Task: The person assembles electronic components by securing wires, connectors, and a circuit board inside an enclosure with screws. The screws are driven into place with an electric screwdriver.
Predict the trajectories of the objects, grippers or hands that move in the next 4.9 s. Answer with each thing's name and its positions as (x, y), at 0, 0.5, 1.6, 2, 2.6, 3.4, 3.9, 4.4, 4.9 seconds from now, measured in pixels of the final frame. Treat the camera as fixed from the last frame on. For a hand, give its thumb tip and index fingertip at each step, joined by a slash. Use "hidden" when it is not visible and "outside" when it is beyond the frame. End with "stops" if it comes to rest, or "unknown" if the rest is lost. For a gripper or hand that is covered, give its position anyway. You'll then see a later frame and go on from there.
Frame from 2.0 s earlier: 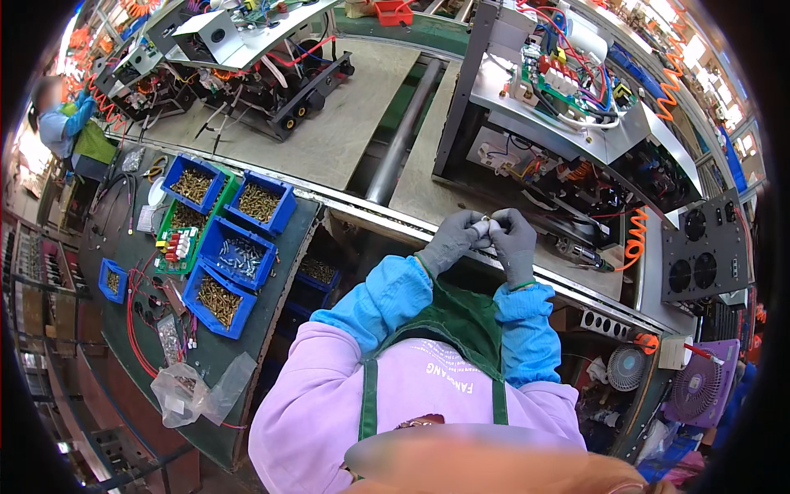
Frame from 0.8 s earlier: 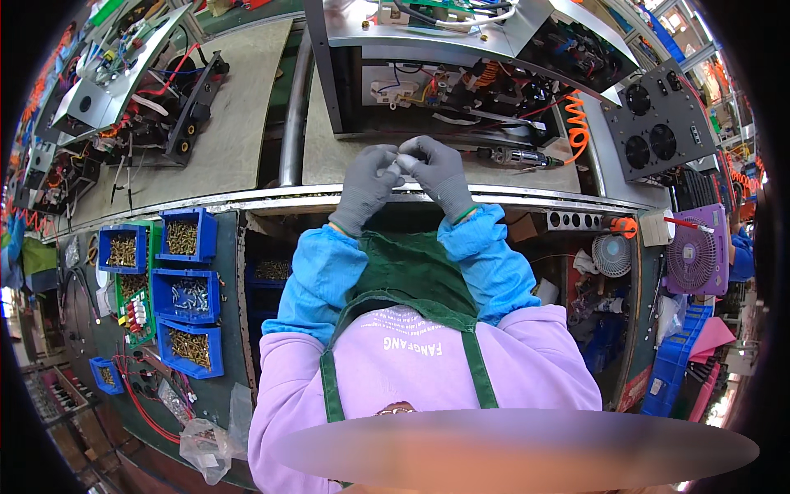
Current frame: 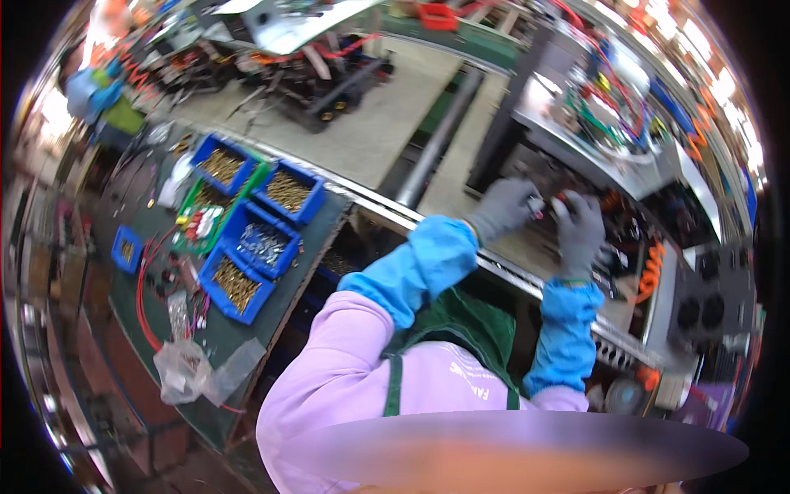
purple-sleeved ring terminal lead: (538, 211) (508, 223) (516, 231) (505, 218) (487, 219) (494, 223) (496, 228) (493, 225) (505, 222)
short red wire: hidden (550, 199) (538, 191) (520, 184) (514, 183) (523, 187) (525, 186) (521, 183) (529, 186)
long red wire with purple terminal: hidden hidden hidden hidden hidden hidden (516, 242) (508, 227) (522, 209)
left hand: (539, 208)/(532, 202) (516, 206)/(511, 208) (526, 214)/(525, 218) (505, 195)/(505, 195) (490, 198)/(491, 200) (501, 201)/(501, 200) (504, 206)/(504, 209) (498, 205)/(500, 206) (510, 203)/(511, 202)
right hand: (558, 204)/(567, 195) (548, 212)/(556, 205) (535, 207)/(530, 198) (552, 206)/(546, 202) (491, 210)/(494, 212) (505, 214)/(506, 209) (520, 238)/(530, 230) (504, 209)/(516, 212) (521, 219)/(524, 208)

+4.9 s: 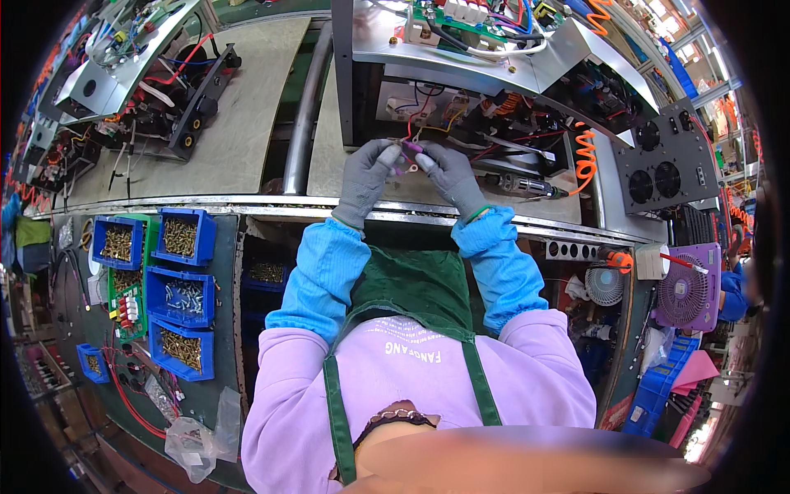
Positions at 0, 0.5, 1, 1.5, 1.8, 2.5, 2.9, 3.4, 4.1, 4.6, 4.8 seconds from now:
purple-sleeved ring terminal lead: (399, 170) (398, 166) (394, 163) (403, 163) (424, 161) (408, 146) hidden hidden hidden hidden hidden
short red wire: (411, 122) (409, 118) (406, 116) (405, 118) (435, 131) (419, 119) hidden hidden hidden hidden hidden
left hand: (396, 149)/(398, 146) (392, 147)/(396, 143) (389, 138)/(393, 137) (394, 139)/(395, 136) (420, 146)/(415, 139) (402, 132)/(398, 127) (404, 131)/(398, 125) (399, 135)/(398, 125) (397, 139)/(397, 126) (403, 131)/(401, 128) (402, 133)/(399, 127)
right hand: (416, 160)/(416, 146) (418, 160)/(417, 148) (419, 164)/(418, 151) (432, 147)/(433, 136) (423, 159)/(424, 152) (426, 154)/(428, 140) (426, 145)/(428, 135) (412, 123)/(422, 119) (405, 122)/(413, 112) (425, 146)/(432, 138) (408, 128)/(414, 118)

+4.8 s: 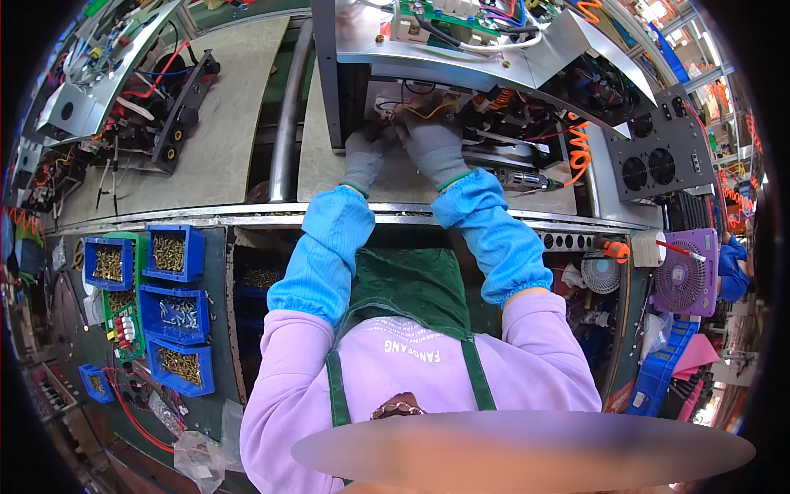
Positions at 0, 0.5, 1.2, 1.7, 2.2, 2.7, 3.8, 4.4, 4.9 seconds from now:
silver power screwdriver: (525, 180) (525, 180) (525, 180) (515, 185) (481, 251) (416, 234) (403, 234) (394, 233) (388, 234)
right hand: (396, 126)/(401, 115) (394, 122)/(407, 111) (418, 159)/(422, 144) (518, 201)/(517, 172) (503, 231)/(470, 245) (418, 245)/(432, 194) (406, 242)/(424, 192) (398, 229)/(411, 191) (397, 229)/(410, 191)

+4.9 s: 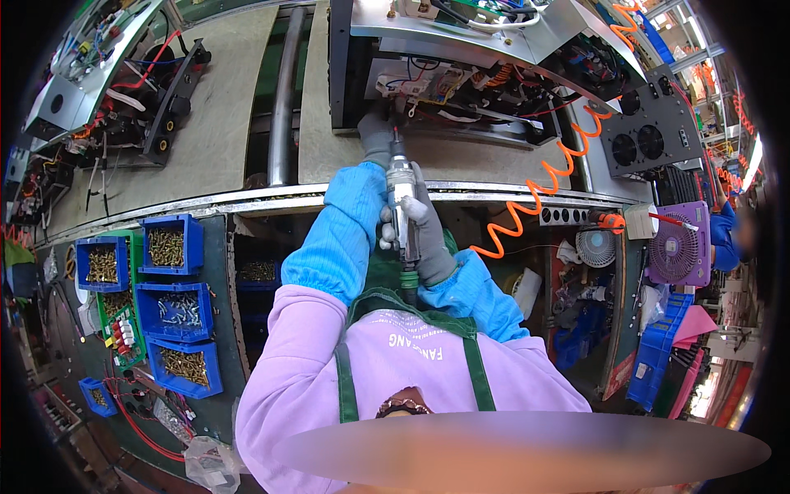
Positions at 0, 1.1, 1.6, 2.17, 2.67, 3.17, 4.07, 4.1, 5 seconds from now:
silver power screwdriver: (402, 205) (407, 202) (408, 204) (409, 203) (409, 203) (407, 203) (416, 204) (416, 203) (470, 234)
left hand: (398, 111)/(391, 101) (380, 106)/(374, 100) (393, 99)/(382, 93) (394, 110)/(389, 101) (390, 111)/(387, 97) (392, 111)/(387, 101) (390, 110)/(386, 101) (390, 110)/(386, 102) (418, 114)/(407, 107)
right hand: (405, 203)/(413, 168) (406, 201)/(414, 165) (406, 198)/(413, 166) (410, 198)/(416, 165) (407, 200)/(413, 166) (405, 201)/(411, 165) (406, 199)/(416, 166) (407, 198)/(416, 166) (484, 243)/(462, 201)

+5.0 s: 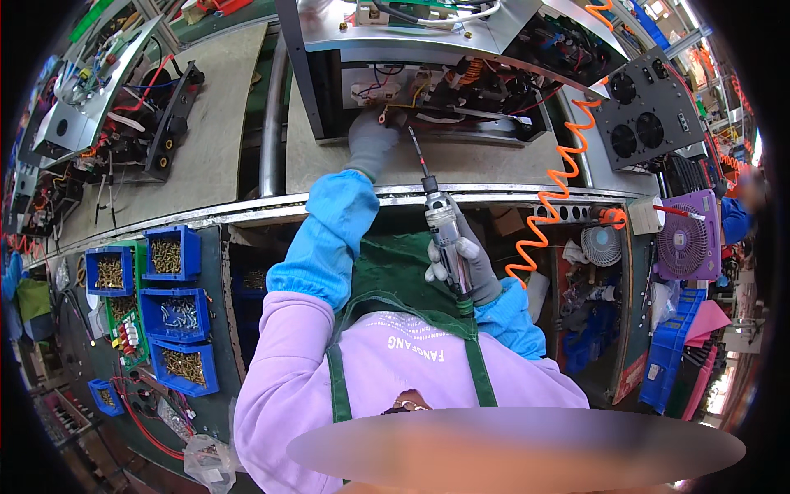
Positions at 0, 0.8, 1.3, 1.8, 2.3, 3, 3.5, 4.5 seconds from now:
silver power screwdriver: (446, 235) (439, 241) (429, 240) (432, 242) (428, 239) (430, 235) (436, 238) (441, 237)
brass screw: hidden hidden (375, 144) (376, 145) (373, 151) (375, 140) (385, 138) (400, 139)
left hand: (401, 118)/(390, 112) (374, 163)/(368, 154) (365, 140)/(375, 143) (372, 134)/(380, 147) (368, 137)/(375, 148) (370, 124)/(372, 131) (367, 87)/(372, 74) (374, 113)/(370, 105)
right hand: (463, 243)/(445, 203) (455, 253)/(438, 210) (431, 260)/(426, 209) (442, 257)/(425, 211) (431, 262)/(426, 210) (436, 255)/(426, 206) (440, 255)/(432, 206) (445, 249)/(440, 203)

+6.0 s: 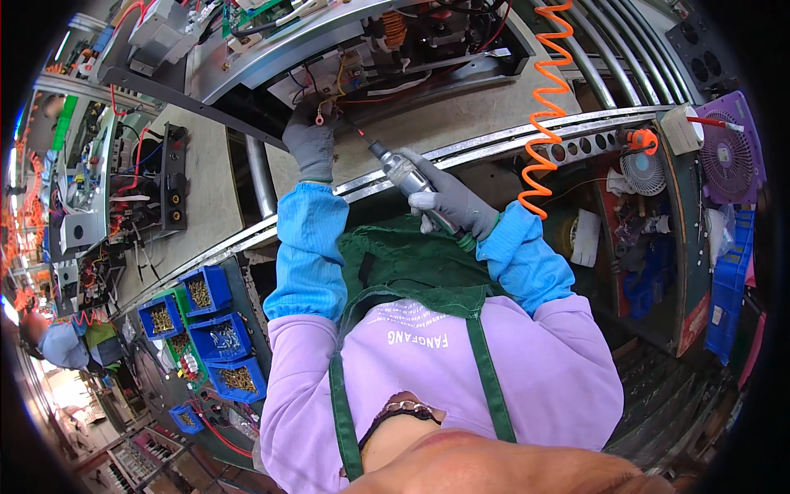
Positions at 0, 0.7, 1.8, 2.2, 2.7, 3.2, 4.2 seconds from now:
silver power screwdriver: (413, 185) (402, 182) (357, 204) (360, 202) (372, 195) (378, 192) (386, 208)
left hand: (332, 104)/(323, 96) (326, 111)/(322, 99) (329, 125)/(320, 109) (325, 111)/(288, 98) (338, 106)/(306, 99) (341, 101)/(308, 95) (331, 146)/(331, 143)
right hand: (415, 203)/(406, 154) (390, 201)/(398, 147) (347, 199)/(357, 161) (348, 202)/(358, 161) (363, 204)/(370, 158) (368, 201)/(378, 155) (379, 233)/(385, 170)

